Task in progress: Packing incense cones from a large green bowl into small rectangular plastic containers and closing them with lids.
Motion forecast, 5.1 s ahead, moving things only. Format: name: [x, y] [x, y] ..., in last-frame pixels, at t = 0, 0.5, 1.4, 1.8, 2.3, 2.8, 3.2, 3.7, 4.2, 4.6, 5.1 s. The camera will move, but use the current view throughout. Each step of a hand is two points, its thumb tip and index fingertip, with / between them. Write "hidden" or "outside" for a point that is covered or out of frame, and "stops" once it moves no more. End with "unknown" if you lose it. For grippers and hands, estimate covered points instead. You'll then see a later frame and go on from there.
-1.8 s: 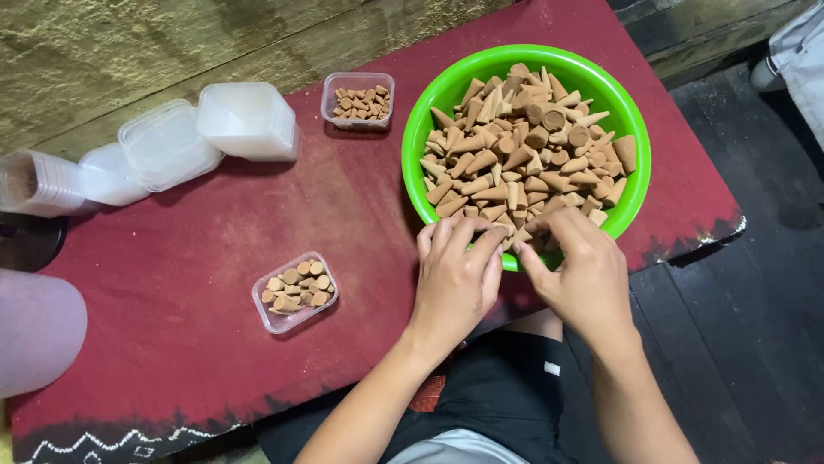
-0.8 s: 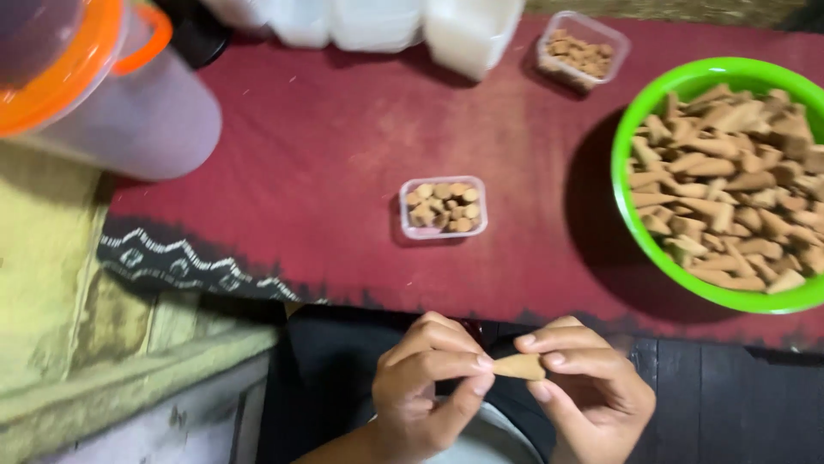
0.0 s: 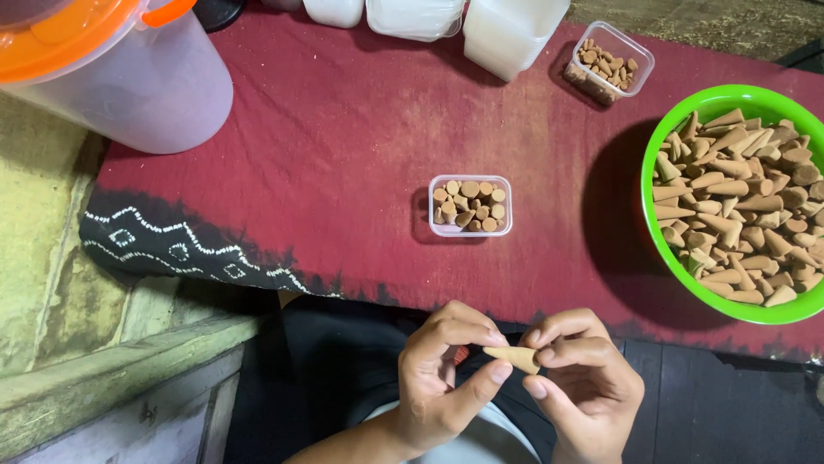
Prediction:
tan incense cone: [515, 358] [521, 355] [510, 330] [503, 310] [496, 333] [499, 285] [470, 209] [451, 212] hidden hidden hidden
left hand: [504, 363]/[499, 344] [509, 359]/[503, 343] [507, 337]/[501, 321] [500, 314]/[498, 299] [493, 339]/[487, 327] [451, 296]/[459, 285] [427, 220]/[435, 202] [415, 217]/[424, 204] [416, 218]/[425, 206] [416, 219]/[423, 206] [427, 220]/[426, 205]
right hand: [529, 377]/[542, 362] [534, 371]/[546, 355] [519, 349]/[526, 334] [511, 325]/[516, 303] [506, 340]/[504, 328] [511, 292]/[516, 287] [484, 212]/[467, 206] [464, 215]/[458, 216] [461, 217]/[457, 217] [471, 215]/[468, 212] [478, 227]/[478, 221]

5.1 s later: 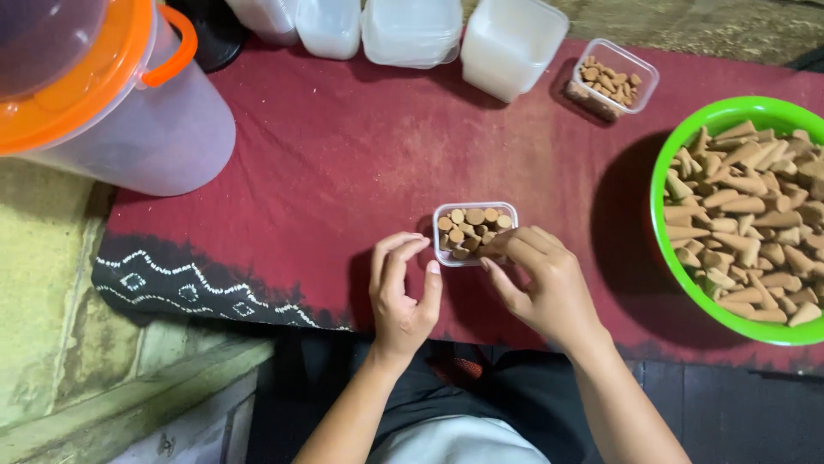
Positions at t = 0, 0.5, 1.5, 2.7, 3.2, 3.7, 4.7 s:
tan incense cone: hidden hidden hidden [588, 316] [526, 345] [540, 359] [533, 338]
left hand: [429, 258]/[428, 243] [485, 280]/[487, 277] [728, 259]/[749, 243] [572, 334]/[569, 295] [516, 357]/[511, 337] [532, 370]/[525, 355] [525, 344]/[524, 323]
right hand: [481, 262]/[482, 256] [528, 286]/[536, 297] [750, 274]/[773, 261] [607, 324]/[606, 316] [534, 356]/[537, 341] [540, 371]/[543, 358] [535, 348]/[544, 334]

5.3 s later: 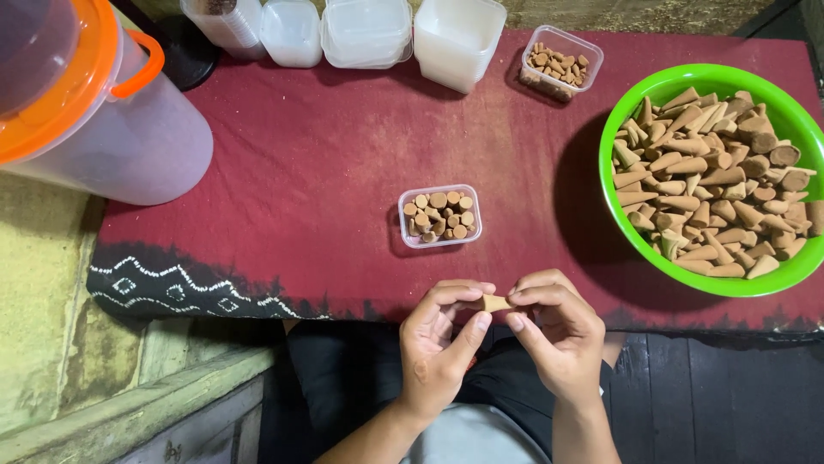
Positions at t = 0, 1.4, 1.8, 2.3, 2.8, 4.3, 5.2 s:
tan incense cone: [496, 303] [499, 311] [491, 311] [483, 308] [501, 316] [502, 317] [480, 293]
left hand: [484, 315]/[480, 297] [487, 323]/[485, 305] [481, 320]/[478, 302] [473, 314]/[476, 301] [483, 315]/[484, 310] [500, 330]/[493, 305] [471, 299]/[468, 283]
right hand: [510, 313]/[511, 302] [508, 318]/[512, 308] [501, 318]/[505, 312] [491, 318]/[497, 310] [495, 319]/[501, 305] [505, 322]/[515, 308] [495, 302]/[494, 294]

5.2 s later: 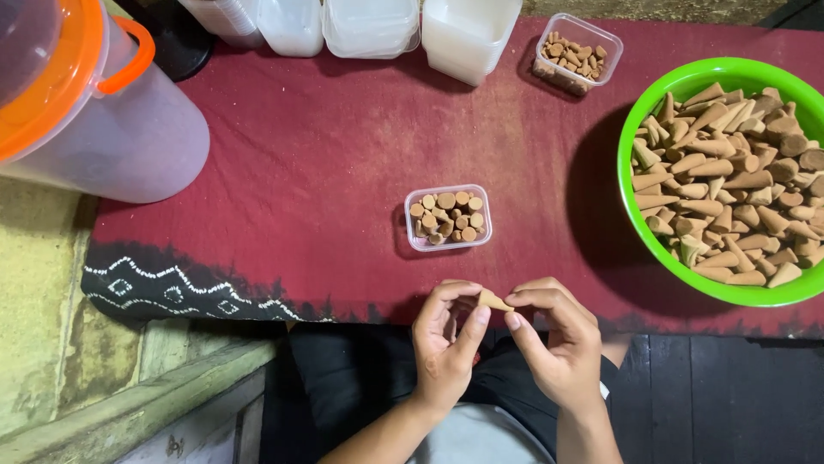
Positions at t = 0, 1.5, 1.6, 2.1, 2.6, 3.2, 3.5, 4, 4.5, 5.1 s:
tan incense cone: [493, 302] [510, 323] [511, 324] [499, 318] [472, 297] [463, 228] [436, 217] [436, 221] hidden hidden
left hand: [483, 309]/[480, 291] [499, 337]/[497, 314] [499, 339]/[498, 314] [485, 325]/[489, 308] [462, 300]/[466, 289] [413, 232]/[416, 214] stops
right hand: [508, 312]/[507, 303] [524, 327]/[527, 318] [525, 327]/[527, 318] [511, 323]/[515, 319] [474, 309]/[484, 289] [468, 233]/[471, 221] [442, 218]/[447, 209] [442, 222]/[442, 218] [444, 227]/[443, 227] [460, 231]/[460, 224]

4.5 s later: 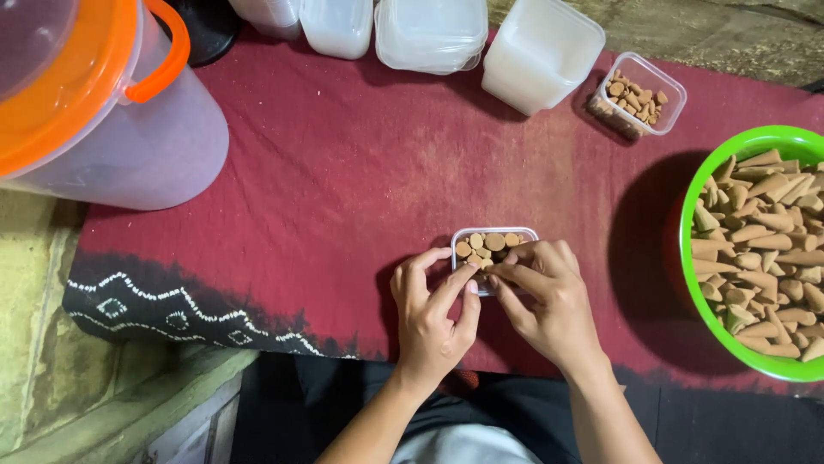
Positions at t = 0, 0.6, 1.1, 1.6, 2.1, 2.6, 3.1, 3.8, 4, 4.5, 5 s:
brown incense cone: hidden hidden hidden hidden hidden hidden outside [658, 375] [607, 380] [598, 383] [591, 379]
left hand: [470, 281]/[477, 267] [468, 284]/[476, 268] [478, 296]/[484, 279] [644, 352]/[653, 331] [790, 362]/[823, 353] outside outside [665, 398]/[664, 374] [606, 401]/[605, 378] [599, 402]/[596, 381] [578, 389]/[581, 371]
right hand: [495, 276]/[494, 276] [516, 286]/[517, 278] [574, 334]/[572, 323] [671, 365]/[667, 351] [805, 380]/[810, 373] outside outside [654, 370]/[656, 360] [601, 378]/[603, 365] [594, 382]/[598, 371] [590, 379]/[590, 364]

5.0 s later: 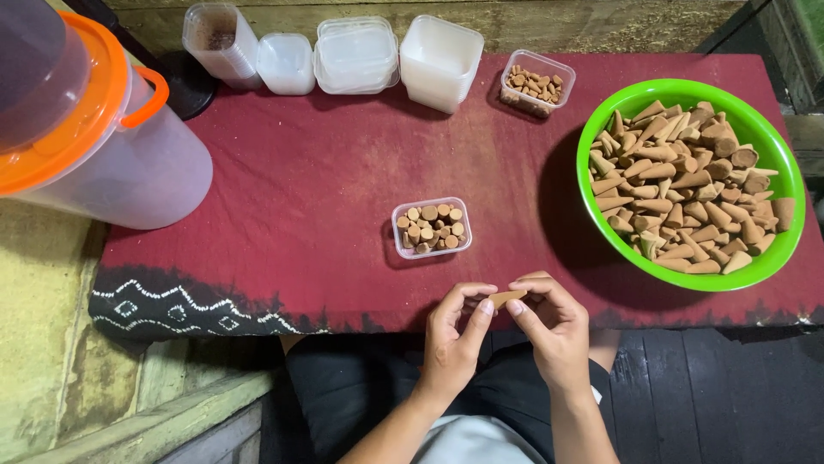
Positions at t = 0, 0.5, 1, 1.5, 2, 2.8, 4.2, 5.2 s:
brown incense cone: [507, 298] [490, 295] [491, 285] [475, 248] [449, 213] [446, 217] hidden hidden
left hand: [490, 302]/[497, 292] [478, 301]/[481, 290] [440, 295]/[442, 279] [391, 256]/[394, 239] [407, 236]/[407, 222] [416, 228]/[416, 219] [424, 233]/[423, 219] [648, 246]/[661, 212]
right hand: [511, 301]/[510, 289] [491, 304]/[492, 292] [493, 290]/[484, 277] [483, 252]/[488, 241] [454, 217]/[456, 202] [443, 224]/[440, 215] [453, 228]/[448, 217] [697, 246]/[712, 233]

